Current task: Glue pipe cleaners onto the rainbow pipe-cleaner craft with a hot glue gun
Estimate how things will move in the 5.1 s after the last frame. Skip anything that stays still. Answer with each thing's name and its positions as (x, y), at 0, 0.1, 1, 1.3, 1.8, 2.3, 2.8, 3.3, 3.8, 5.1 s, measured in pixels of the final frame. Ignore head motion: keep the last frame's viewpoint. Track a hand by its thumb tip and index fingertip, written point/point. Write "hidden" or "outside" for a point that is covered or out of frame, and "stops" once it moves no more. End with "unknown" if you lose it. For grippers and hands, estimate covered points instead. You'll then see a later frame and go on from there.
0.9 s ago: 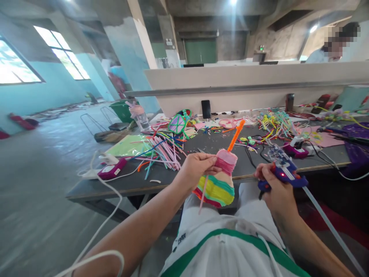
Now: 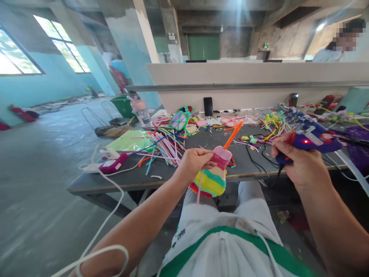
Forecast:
rainbow pipe-cleaner craft: (214, 174) (215, 175) (216, 184) (212, 184) (211, 177) (213, 143) (217, 144) (215, 136) (214, 137) (221, 138)
blue hot glue gun: (306, 139) (295, 142) (245, 161) (280, 146) (263, 130) (234, 120) (236, 122) (240, 118) (230, 121) (237, 123)
left hand: (217, 154)/(216, 154) (216, 153)/(216, 153) (218, 163)/(218, 165) (215, 169)/(217, 169) (215, 160)/(216, 159) (211, 129)/(208, 130) (216, 128)/(216, 131) (212, 124)/(213, 127) (207, 123)/(209, 126) (213, 130)/(213, 129)
right hand: (275, 144)/(282, 142) (269, 147)/(275, 145) (232, 166)/(235, 163) (260, 147)/(266, 144) (248, 136)/(252, 135) (226, 124)/(228, 124) (229, 124)/(230, 124) (230, 119)/(233, 119) (220, 128)/(225, 125) (226, 129)/(229, 128)

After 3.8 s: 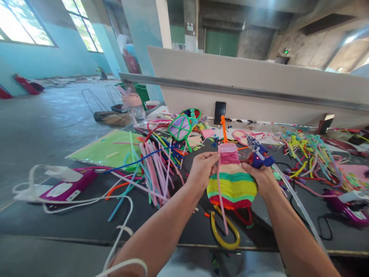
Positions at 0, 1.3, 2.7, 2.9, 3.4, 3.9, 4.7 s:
rainbow pipe-cleaner craft: (231, 179) (240, 177) (239, 179) (239, 180) (240, 180) (237, 181) (237, 185)
blue hot glue gun: (261, 156) (270, 160) (270, 163) (270, 163) (272, 164) (275, 165) (270, 165)
left hand: (222, 153)/(224, 156) (229, 163)/(228, 159) (226, 164)/(229, 163) (226, 164)/(229, 164) (228, 164)/(229, 165) (232, 166)/(228, 165) (234, 168)/(230, 168)
right hand: (242, 165)/(249, 159) (251, 166)/(254, 163) (249, 169)/(252, 165) (249, 168)/(252, 165) (250, 169)/(253, 167) (250, 171)/(258, 165) (249, 172)/(253, 165)

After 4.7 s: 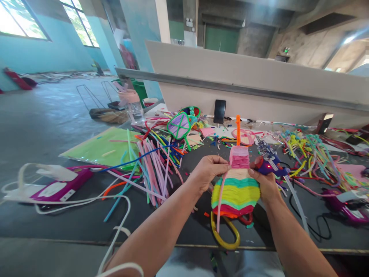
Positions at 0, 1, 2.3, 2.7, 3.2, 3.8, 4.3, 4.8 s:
rainbow pipe-cleaner craft: (238, 185) hidden outside outside outside outside outside outside
blue hot glue gun: (270, 165) hidden outside outside outside outside outside outside
left hand: (235, 167)/(230, 167) outside outside outside outside outside outside outside

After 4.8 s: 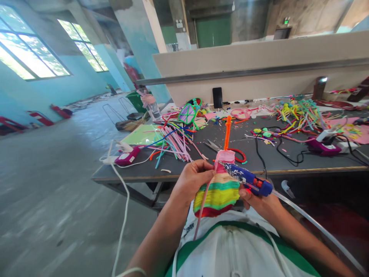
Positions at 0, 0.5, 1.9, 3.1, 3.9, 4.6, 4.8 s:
blue hot glue gun: (250, 179) (246, 184) (258, 183) (254, 183) stops
right hand: (237, 190)/(246, 197) (235, 194)/(244, 201) (241, 192)/(247, 197) (240, 193)/(240, 187) (240, 188)/(248, 192) (239, 189)/(249, 195) (239, 190)/(241, 187)

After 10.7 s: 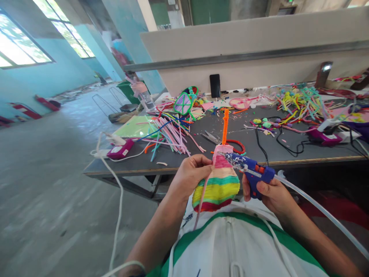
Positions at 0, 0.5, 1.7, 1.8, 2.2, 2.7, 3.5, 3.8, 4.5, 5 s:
rainbow pipe-cleaner craft: (219, 182) (218, 181) (218, 182) (218, 181) (219, 181) (217, 176) (223, 158) stops
blue hot glue gun: (253, 170) (254, 170) (251, 171) (250, 172) (250, 172) (262, 173) (257, 187) (258, 185) (259, 185) (263, 183)
left hand: (218, 168)/(213, 166) (218, 168)/(213, 167) (217, 169)/(212, 167) (217, 168)/(212, 167) (217, 168)/(212, 166) (216, 169)/(215, 169) (215, 167)/(218, 174) stops
right hand: (259, 185)/(246, 183) (260, 185)/(246, 183) (259, 186)/(247, 189) (259, 187)/(247, 190) (259, 187)/(247, 190) (269, 189)/(253, 186) (261, 205)/(253, 203) (262, 202)/(254, 203) (262, 202)/(255, 202) (266, 200)/(259, 201)

